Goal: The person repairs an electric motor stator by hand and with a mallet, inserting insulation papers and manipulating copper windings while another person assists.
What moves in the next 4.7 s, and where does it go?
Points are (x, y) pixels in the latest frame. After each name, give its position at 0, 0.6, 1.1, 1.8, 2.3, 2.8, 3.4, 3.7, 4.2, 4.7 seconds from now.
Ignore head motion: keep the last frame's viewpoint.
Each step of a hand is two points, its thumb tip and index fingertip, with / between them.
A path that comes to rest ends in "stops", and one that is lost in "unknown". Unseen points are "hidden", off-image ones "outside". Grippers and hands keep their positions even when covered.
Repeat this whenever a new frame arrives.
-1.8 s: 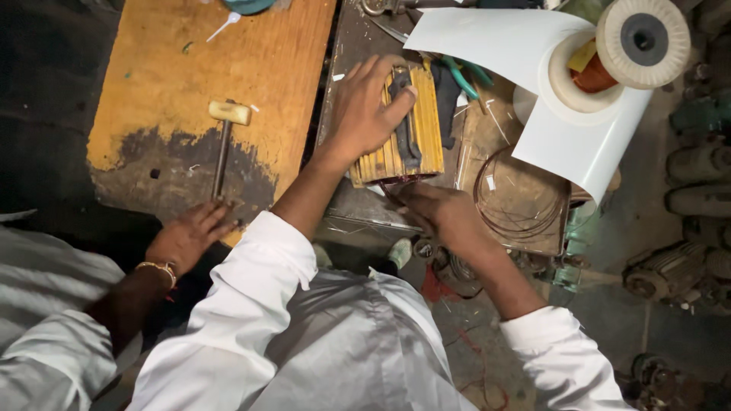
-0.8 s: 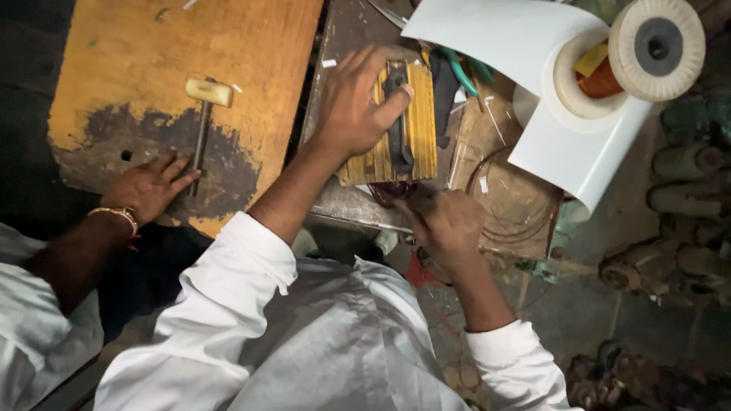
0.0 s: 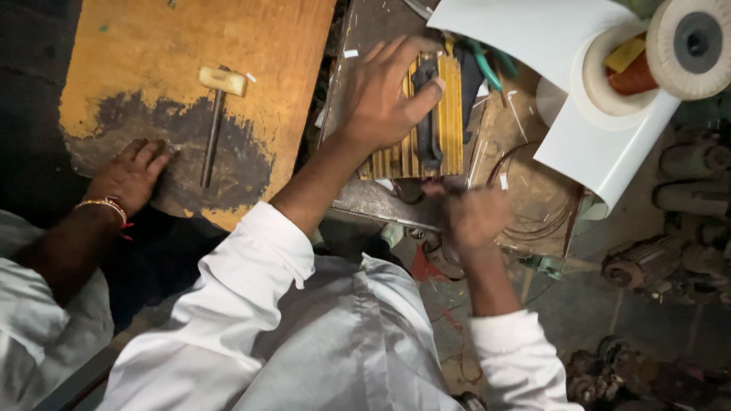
yellow ribbed motor stator with black handle: (413, 119) (414, 135) (414, 130) (413, 119) (413, 117) (416, 115) (429, 113) (423, 115) (428, 119) (411, 115)
left hand: (435, 83)/(431, 48) (398, 216)/(396, 200) (391, 201)/(379, 196) (389, 198)/(381, 186) (382, 189)/(377, 184) (378, 177)/(383, 168) (364, 143)/(352, 127) (477, 59)/(467, 46) (459, 64)/(456, 54) (382, 196)/(385, 178)
right hand: (438, 200)/(447, 201) (414, 214)/(424, 203) (412, 202)/(437, 204) (433, 204)/(451, 191) (432, 191)/(441, 183) (429, 186)/(436, 177) (421, 194)/(431, 183) (417, 187)/(425, 180) (424, 184)/(430, 175) (402, 199)/(426, 188)

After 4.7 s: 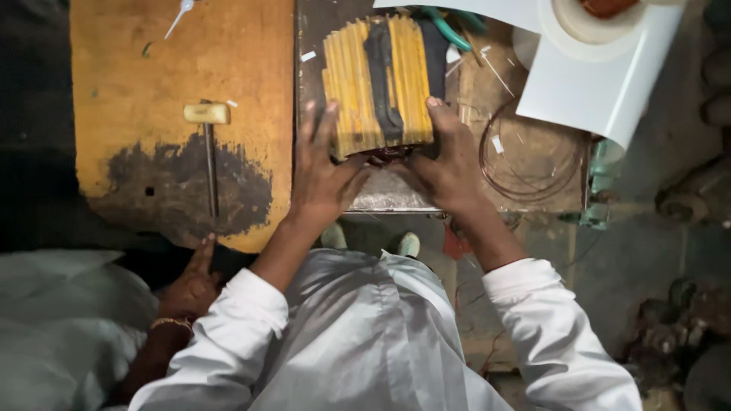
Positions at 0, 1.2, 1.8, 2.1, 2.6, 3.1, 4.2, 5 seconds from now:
yellow ribbed motor stator with black handle: (378, 87) (375, 78) (372, 88) (368, 87) (374, 89) (374, 89) (381, 91) (375, 69)
left hand: (373, 172)/(369, 154) (362, 158)/(352, 150) (353, 157)/(327, 118) (355, 154)/(321, 108) (357, 172)/(339, 154) (387, 160)/(393, 155) (370, 166)/(358, 157) (361, 154)/(355, 144)
right hand: (392, 170)/(412, 154) (385, 153)/(404, 136) (400, 153)/(429, 93) (399, 153)/(427, 93) (408, 177)/(427, 147) (405, 194)/(405, 157) (405, 168)/(397, 152) (398, 159)/(392, 145)

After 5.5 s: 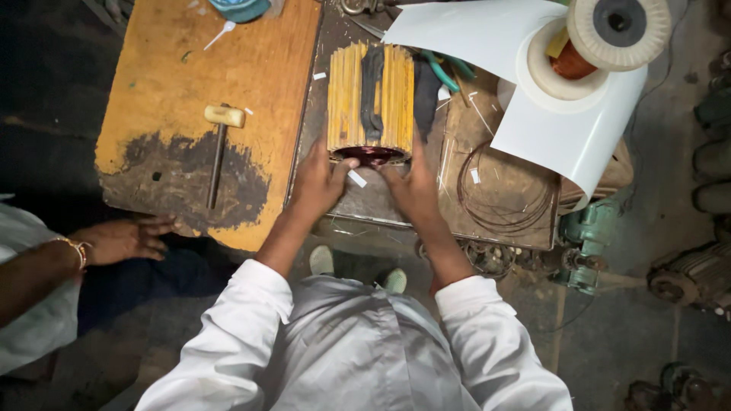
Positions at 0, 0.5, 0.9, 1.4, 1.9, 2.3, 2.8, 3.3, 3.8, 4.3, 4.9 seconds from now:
yellow ribbed motor stator with black handle: (370, 102) (372, 94) (369, 91) (371, 86) (370, 94) stops
left hand: (353, 160)/(325, 118) (352, 150)/(332, 116) (341, 149)/(328, 119) (344, 146)/(331, 114) (367, 186)/(363, 151) (371, 190)/(372, 153) (373, 189)/(372, 156) (369, 192)/(374, 158) (365, 191)/(373, 162) (363, 178)/(361, 156) (351, 169)/(348, 146)
right hand: (377, 162)/(411, 118) (395, 153)/(411, 121) (397, 152)/(412, 121) (386, 152)/(411, 118) (392, 190)/(392, 154) (387, 193)/(387, 155) (387, 191)/(384, 156) (388, 197)/(383, 164) (390, 199)/(383, 166) (388, 182)/(388, 160) (388, 167)/(392, 152)

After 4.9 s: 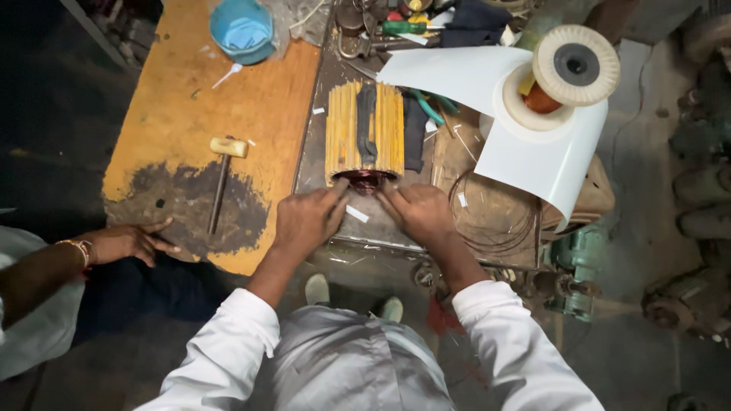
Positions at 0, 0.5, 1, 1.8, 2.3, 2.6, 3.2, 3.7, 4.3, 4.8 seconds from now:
left hand: (346, 199)/(343, 179) (355, 187)/(342, 182) (344, 195)/(332, 194) (340, 205)/(340, 173) (355, 208)/(356, 184) (359, 196)/(343, 188) (354, 195)/(343, 188) (344, 185)/(321, 145) (335, 174)/(328, 160) (345, 180)/(322, 149)
right hand: (379, 197)/(383, 184) (376, 192)/(386, 189) (383, 197)/(378, 193) (394, 199)/(390, 177) (372, 207)/(375, 183) (370, 200)/(375, 182) (379, 205)/(384, 189) (384, 178)/(400, 150) (370, 180)/(403, 147) (358, 180)/(387, 145)

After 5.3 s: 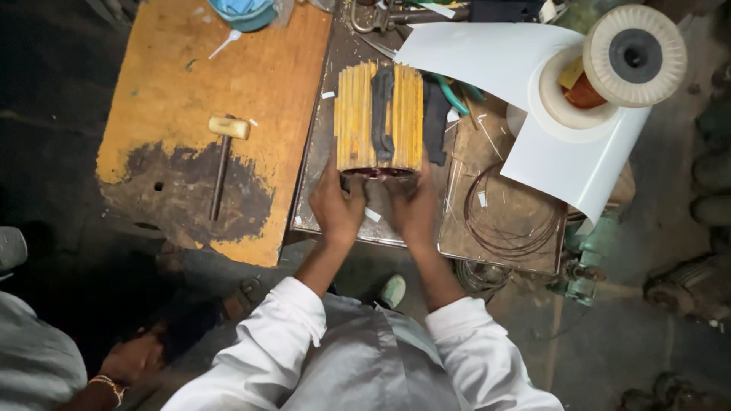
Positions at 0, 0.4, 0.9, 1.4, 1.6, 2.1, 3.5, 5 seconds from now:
yellow ribbed motor stator with black handle: (379, 120) (375, 122) (374, 130) (372, 128) (375, 120) (372, 119) (373, 113) (356, 151)
left hand: (356, 176)/(333, 141) (362, 172)/(332, 142) (357, 170)/(335, 142) (358, 171)/(329, 140) (368, 194)/(360, 177) (378, 192)/(380, 181) (355, 167)/(326, 143) (329, 91)/(326, 117)
right hand: (387, 176)/(415, 141) (398, 167)/(410, 145) (404, 163)/(421, 132) (397, 163)/(408, 132) (397, 166)/(406, 136) (393, 169)/(410, 134) (382, 165)/(414, 124) (403, 239)/(399, 208)

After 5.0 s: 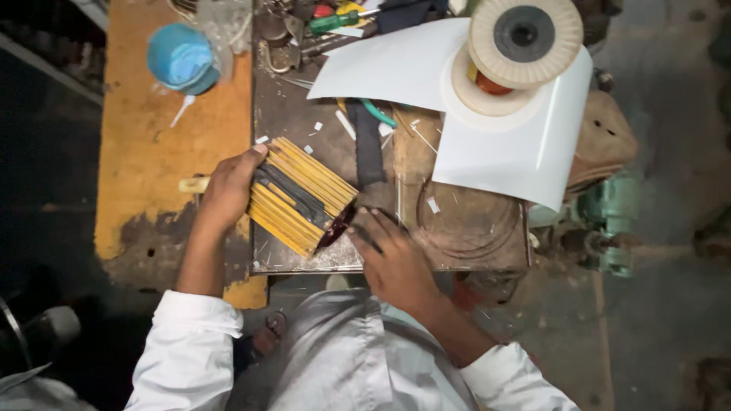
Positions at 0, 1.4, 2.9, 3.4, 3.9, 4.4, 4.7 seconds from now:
yellow ribbed motor stator with black handle: (297, 195) (315, 199) (303, 188) (306, 189) (299, 182) stops
left hand: (258, 148)/(271, 167) (265, 162)/(282, 165) (281, 238)/(230, 216) (330, 234)/(274, 228) (319, 237)/(268, 225) (336, 228)/(276, 224) (329, 231)/(276, 227)
right hand: (373, 261)/(359, 234) (368, 257)/(371, 206) (368, 203)/(374, 156) (362, 196)/(346, 177) (355, 191)/(341, 174) (349, 215)/(341, 178) (352, 207)/(342, 179)

